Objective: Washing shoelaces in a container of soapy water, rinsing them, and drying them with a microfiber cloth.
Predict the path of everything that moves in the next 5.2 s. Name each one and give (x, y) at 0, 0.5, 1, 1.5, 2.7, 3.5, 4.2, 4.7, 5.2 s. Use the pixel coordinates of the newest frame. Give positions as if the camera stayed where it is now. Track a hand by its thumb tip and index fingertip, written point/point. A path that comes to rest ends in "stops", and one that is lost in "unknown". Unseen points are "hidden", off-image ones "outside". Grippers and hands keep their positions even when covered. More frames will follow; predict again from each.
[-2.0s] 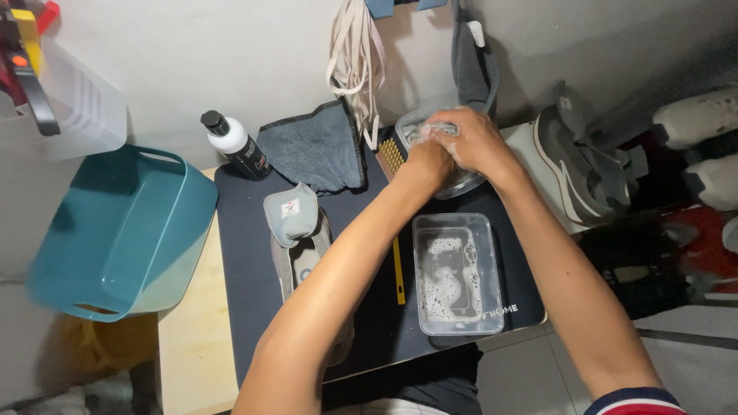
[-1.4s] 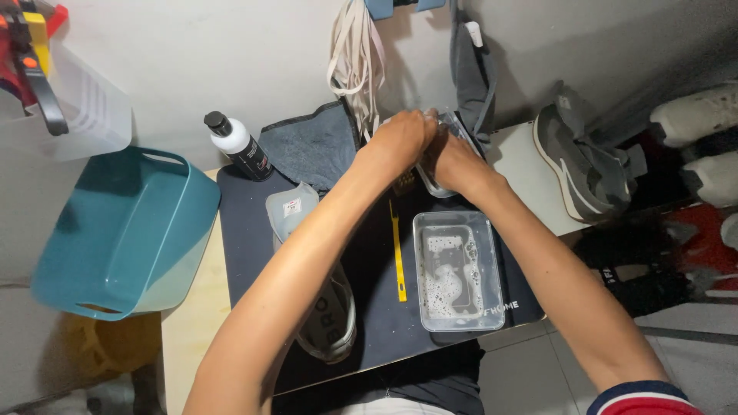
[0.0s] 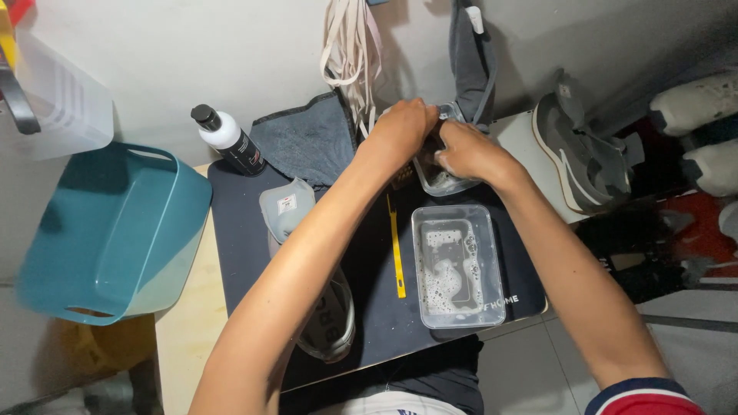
bunch of gray shoelaces: (437, 154) (435, 142) (436, 145) (432, 148) (430, 149) (434, 152) (437, 154) (447, 114) (444, 131)
left hand: (418, 120)/(423, 124) (419, 126)/(422, 117) (426, 126)/(425, 111) (432, 134)/(424, 96) (431, 111)/(428, 104) (437, 126)/(436, 117) (434, 123)/(430, 117) (446, 103)/(447, 116) (433, 98)/(436, 121)
right hand: (437, 155)/(442, 151) (440, 158)/(444, 163) (437, 150)/(437, 130) (433, 157)/(431, 161) (421, 165)/(417, 139) (410, 158)/(404, 143) (441, 149)/(432, 136) (436, 97)/(442, 103) (442, 78)/(428, 98)

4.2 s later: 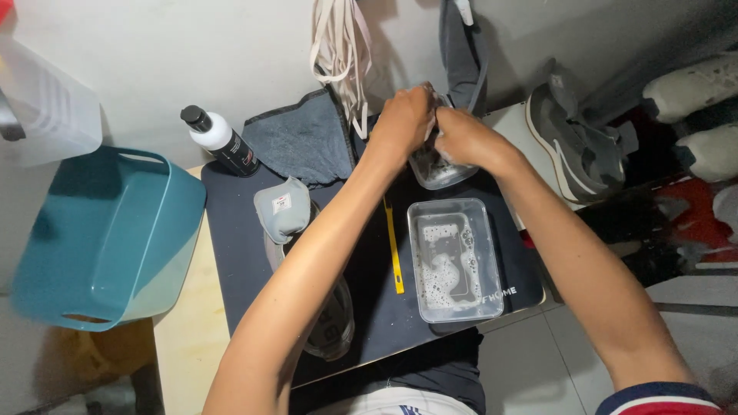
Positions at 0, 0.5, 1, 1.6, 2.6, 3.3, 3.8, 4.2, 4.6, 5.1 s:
bunch of gray shoelaces: (431, 148) (440, 107) (437, 124) (443, 118) (438, 125) (440, 117) (442, 121) (440, 123) (440, 125) (452, 113)
left hand: (427, 116)/(423, 111) (439, 95)/(440, 109) (425, 91)/(429, 114) (441, 98)/(422, 133) (436, 86)/(431, 87) (406, 86)/(440, 124) (444, 101)/(445, 118) (432, 98)/(435, 112) (416, 103)/(436, 132) (433, 101)/(449, 130)
right hand: (436, 142)/(426, 130) (428, 90)/(435, 96) (434, 71)/(421, 92) (451, 59)/(445, 91) (439, 135)/(437, 129) (441, 103)/(428, 95) (436, 112)/(439, 124) (432, 104)/(433, 121) (436, 102)/(459, 134) (446, 82)/(467, 110)

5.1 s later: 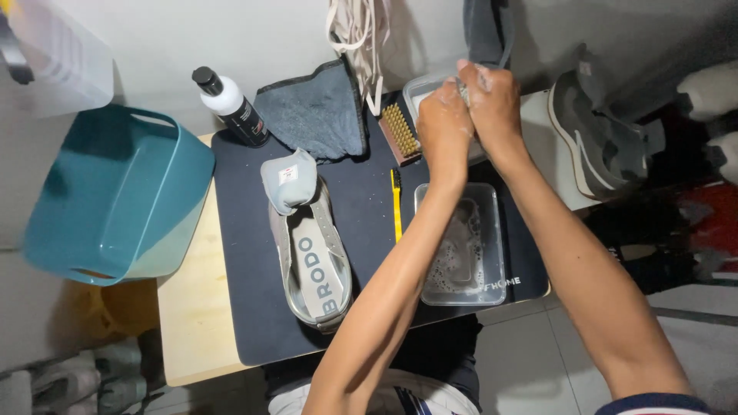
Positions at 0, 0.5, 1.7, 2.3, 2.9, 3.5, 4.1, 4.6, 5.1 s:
bunch of gray shoelaces: (466, 97) (476, 93) (455, 107) (449, 114) (452, 114) (458, 95) (449, 114) stops
left hand: (447, 83)/(462, 115) (464, 50)/(471, 82) (436, 84)/(436, 84) (446, 56)/(442, 91) (459, 67)/(456, 96) (440, 76)/(444, 92) (443, 92)/(450, 79) (434, 87)/(437, 89) (427, 63)/(443, 89)
right hand: (463, 64)/(482, 95) (489, 48)/(458, 66) (450, 108)/(439, 86) (434, 116)/(437, 98) (439, 87)/(446, 114) (444, 100)/(444, 83) (438, 63)/(424, 101) (441, 76)/(452, 112) (438, 90)/(430, 75)

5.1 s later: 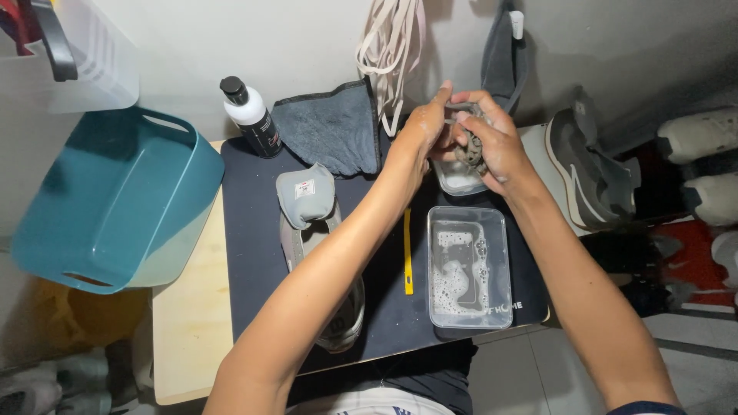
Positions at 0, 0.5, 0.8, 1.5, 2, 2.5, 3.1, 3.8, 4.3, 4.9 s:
bunch of gray shoelaces: (472, 138) (485, 144) (481, 144) (484, 116) (482, 124) (489, 130) (475, 140) (459, 151) (457, 149) (457, 158)
left hand: (450, 88)/(460, 113) (456, 90)/(470, 118) (462, 90)/(471, 121) (476, 74)/(485, 115) (458, 81)/(488, 114) (475, 76)/(480, 128) (475, 105)/(461, 119) (479, 101)/(463, 112) (473, 104)/(463, 111) (470, 105)/(455, 111)
right hand: (461, 115)/(454, 100) (490, 89)/(491, 135) (484, 92)/(487, 135) (553, 73)/(495, 96) (492, 99)/(489, 89) (475, 129)/(470, 121) (454, 166)/(455, 138) (484, 139)/(472, 122) (460, 150)/(458, 146) (460, 169)/(459, 153)

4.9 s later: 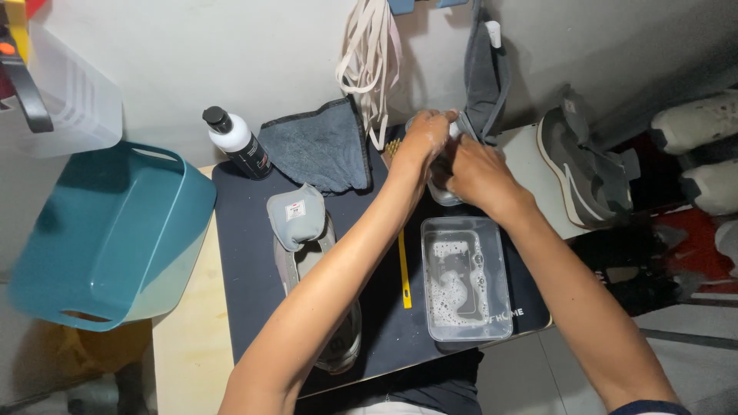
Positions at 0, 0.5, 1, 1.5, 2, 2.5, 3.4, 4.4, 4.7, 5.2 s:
bunch of gray shoelaces: (445, 165) (445, 148) (457, 135) (440, 154) (439, 146) (451, 149) (467, 137) (456, 150) stops
left hand: (454, 112)/(440, 118) (453, 111)/(447, 113) (453, 109)/(442, 121) (451, 108)/(445, 114) (443, 112)/(440, 117) (444, 130)/(443, 112) (451, 131)/(443, 115) (445, 149)/(440, 147) (435, 139)/(435, 143) (436, 129)/(422, 117)
right hand: (448, 176)/(446, 159) (455, 147)/(455, 154) (442, 134)/(452, 136) (447, 175)/(449, 154) (448, 148)/(446, 150) (457, 163)/(446, 133) (454, 128)/(444, 116) (457, 109)/(457, 136) (452, 107)/(452, 138) (435, 116)/(429, 126)

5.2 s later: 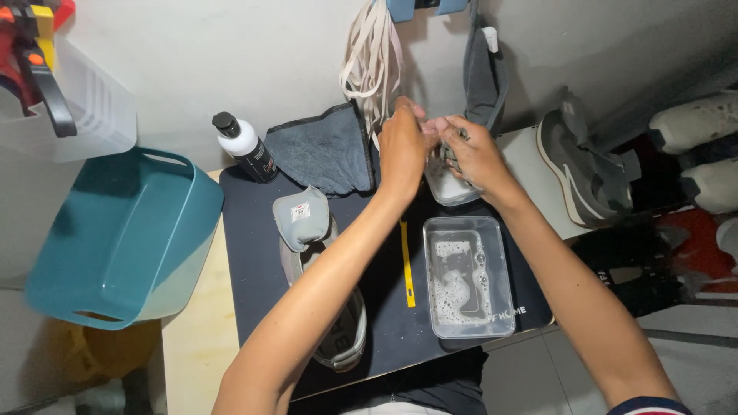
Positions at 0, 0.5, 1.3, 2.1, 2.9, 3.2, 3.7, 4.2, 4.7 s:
bunch of gray shoelaces: (454, 153) (461, 156) (466, 151) (468, 140) (468, 140) (468, 140) hidden hidden hidden
left hand: (438, 131)/(424, 120) (441, 115)/(433, 121) (453, 98)/(448, 130) (477, 94)/(466, 135) (441, 81)/(450, 120) (456, 94)/(453, 130) (469, 130)/(447, 140) (470, 125)/(446, 134) (465, 119)/(443, 154)
right hand: (436, 119)/(431, 128) (447, 120)/(450, 137) (464, 98)/(466, 140) (463, 107)/(470, 141) (445, 123)/(435, 123) (461, 128)/(456, 140) (464, 94)/(451, 139) (464, 109)/(452, 140) (476, 91)/(486, 132)

